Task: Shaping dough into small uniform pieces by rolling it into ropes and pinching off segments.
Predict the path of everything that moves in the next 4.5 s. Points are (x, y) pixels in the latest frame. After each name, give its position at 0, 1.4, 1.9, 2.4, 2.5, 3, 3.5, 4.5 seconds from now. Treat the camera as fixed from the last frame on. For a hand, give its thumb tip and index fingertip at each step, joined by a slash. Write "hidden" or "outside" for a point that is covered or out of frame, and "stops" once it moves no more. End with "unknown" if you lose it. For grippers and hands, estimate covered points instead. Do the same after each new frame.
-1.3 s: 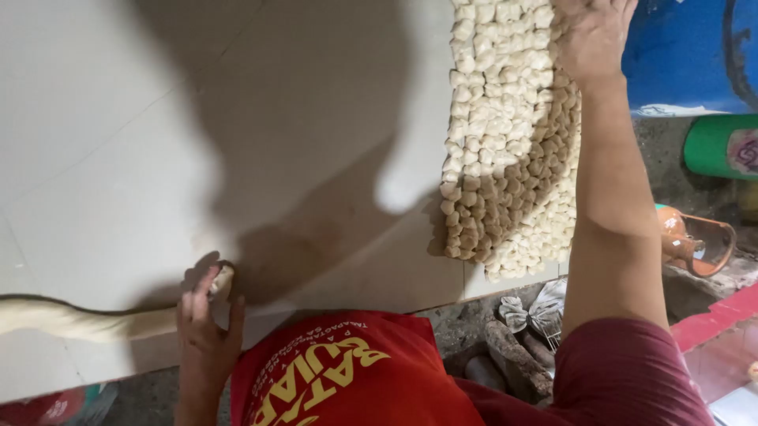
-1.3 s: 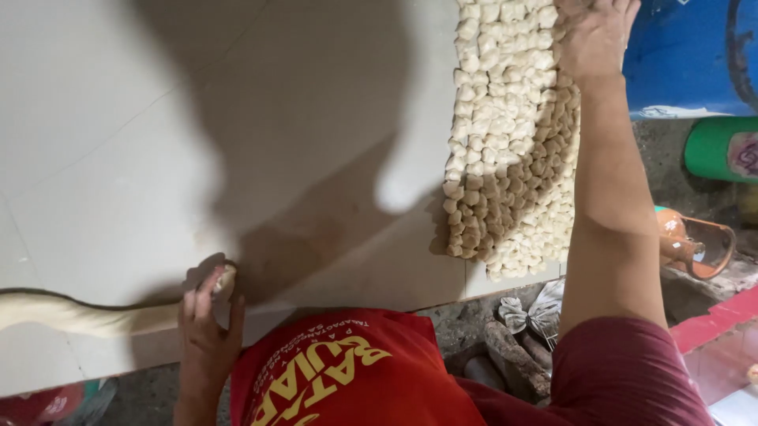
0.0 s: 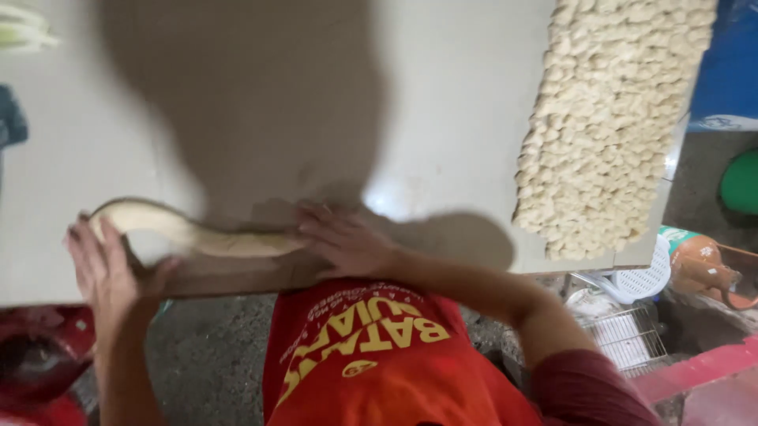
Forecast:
long dough rope: (195, 237) (301, 183) (304, 210) (298, 194) (295, 193) (301, 189) (288, 159) (286, 238)
left hand: (176, 256)/(94, 216) (224, 221)/(180, 196) (208, 259)/(179, 225) (197, 160)/(146, 138) (319, 216)/(310, 176) (230, 214)/(187, 184) (60, 199)/(67, 206) (168, 246)/(113, 219)
right hand: (315, 257)/(293, 232) (361, 236)/(389, 190) (403, 244)/(429, 210) (398, 163)/(425, 133) (320, 224)/(327, 174) (405, 215)/(443, 182) unknown

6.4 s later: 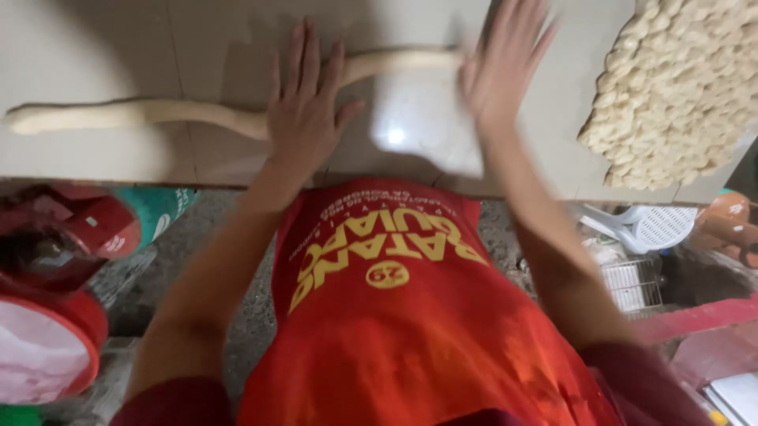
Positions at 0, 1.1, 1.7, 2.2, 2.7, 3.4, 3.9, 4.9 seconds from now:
long dough rope: (255, 123) (241, 120) (237, 119) (249, 118) (245, 117) (251, 120) (244, 119) (246, 114)
small dough piece: hidden (499, 114) (508, 84) (515, 60) stops
small dough piece: hidden hidden hidden hidden (482, 105) hidden hidden (519, 82)
left hand: (369, 97)/(340, 38) (474, 117)/(484, 131) (445, 95)/(444, 64) (460, 101)/(457, 119) (455, 95)/(465, 108) (448, 94)/(436, 72) (454, 100)/(450, 123) (429, 97)/(436, 56)
right hand: (472, 37)/outside (471, 107)/(475, 100) (473, 81)/(473, 63) (474, 90)/(467, 86) (466, 77)/(465, 99) (522, 85)/(522, 95) (470, 95)/(461, 87) (546, 85)/(544, 78)

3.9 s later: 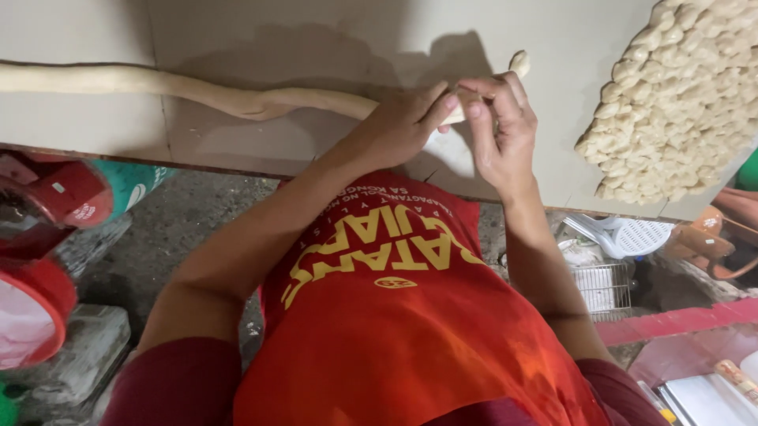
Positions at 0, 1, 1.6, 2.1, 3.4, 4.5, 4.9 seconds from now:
long dough rope: (225, 101) (228, 94) (229, 97) (226, 92) (230, 100) (202, 93) (191, 90)
small dough piece: hidden (534, 98) (516, 112) stops
small dough piece: hidden hidden hidden (483, 111) hidden (510, 134) (510, 134)
small dough piece: hidden hidden hidden hidden (480, 136) (498, 149) (498, 149)
small dough piece: hidden hidden hidden hidden hidden (451, 121) (452, 42)
left hand: (454, 101)/(447, 124) (427, 94)/(439, 51) (450, 106)/(447, 119) (460, 122)/(464, 141) (451, 140)/(437, 149) (430, 118)/(438, 118) (421, 114)/(422, 107)
right hand: (472, 99)/(463, 88) (550, 94)/(549, 87) (448, 111)/(457, 97) (466, 79)/(467, 101) (460, 118)/(469, 126) (433, 99)/(440, 110) (422, 52)/(452, 37)

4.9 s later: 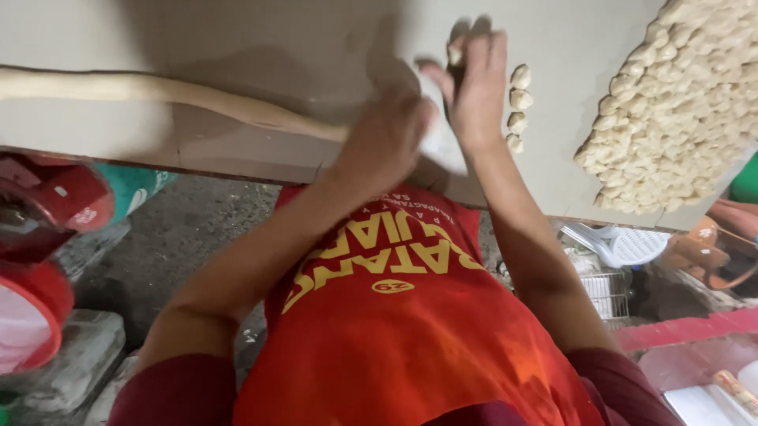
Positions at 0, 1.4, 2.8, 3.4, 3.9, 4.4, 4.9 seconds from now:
long dough rope: (201, 97) (194, 95) (192, 96) (177, 96) (188, 97) (163, 102) (141, 83)
small dough piece: (455, 53) (474, 61) stops
small dough piece: hidden hidden hidden (433, 82) (481, 149) (484, 144) (487, 139)
left hand: (424, 122)/(425, 116) (382, 128)/(397, 54) (404, 101)/(398, 84) (400, 131)/(398, 155) (388, 98)/(379, 92) (392, 136)/(406, 151) (317, 71)/(329, 71)
right hand: (426, 63)/(455, 49) (473, 107)/(461, 116) (436, 126)/(456, 97) (415, 72)/(417, 89) (457, 129)/(457, 121) (400, 117)/(404, 122) (395, 147)/(394, 150)

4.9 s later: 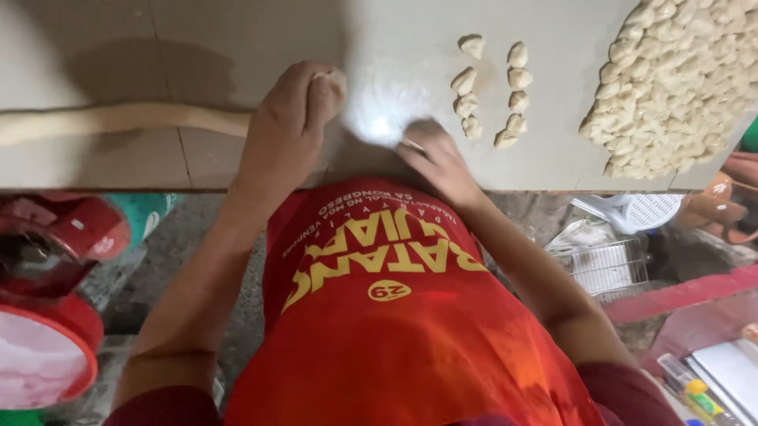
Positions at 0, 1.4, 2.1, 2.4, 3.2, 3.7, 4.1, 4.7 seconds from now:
long dough rope: (160, 115) (203, 86) (173, 94) (173, 112) (315, 83) (313, 71) (328, 66) (289, 107)
left hand: (323, 81)/(334, 78) (371, 90)/(379, 52) (355, 109)/(354, 54) (247, 147)/(193, 71) (200, 81)/(202, 41) (316, 86)/(252, 17) (203, 88)/(186, 130) (477, 134)/(488, 99)

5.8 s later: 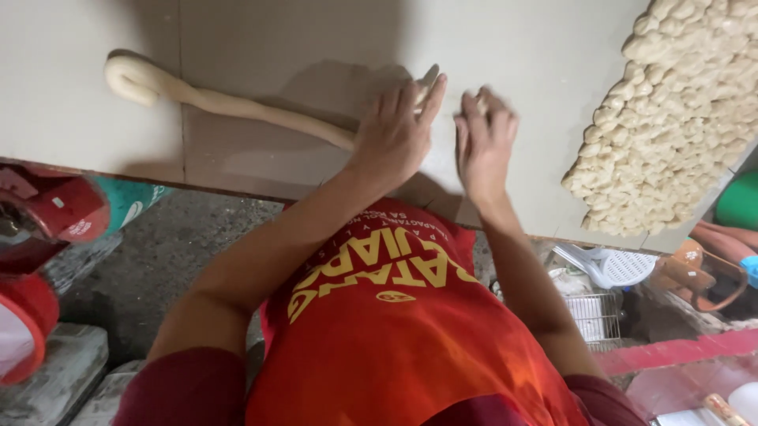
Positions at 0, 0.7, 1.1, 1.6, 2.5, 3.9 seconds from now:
small dough piece: (482, 105) (505, 78) stops
small dough piece: hidden hidden (472, 136) (457, 144) hidden (497, 104)
left hand: (429, 123)/(440, 77) (445, 117)/(444, 141) (447, 135)/(446, 162) (433, 129)/(448, 91) (416, 113)/(425, 138) (413, 110)/(409, 79)
right hand: (466, 108)/(473, 91) (446, 128)/(442, 110) (452, 117)/(452, 124) (453, 148)/(454, 141) (443, 126)/(442, 87) (486, 115)/(519, 106)

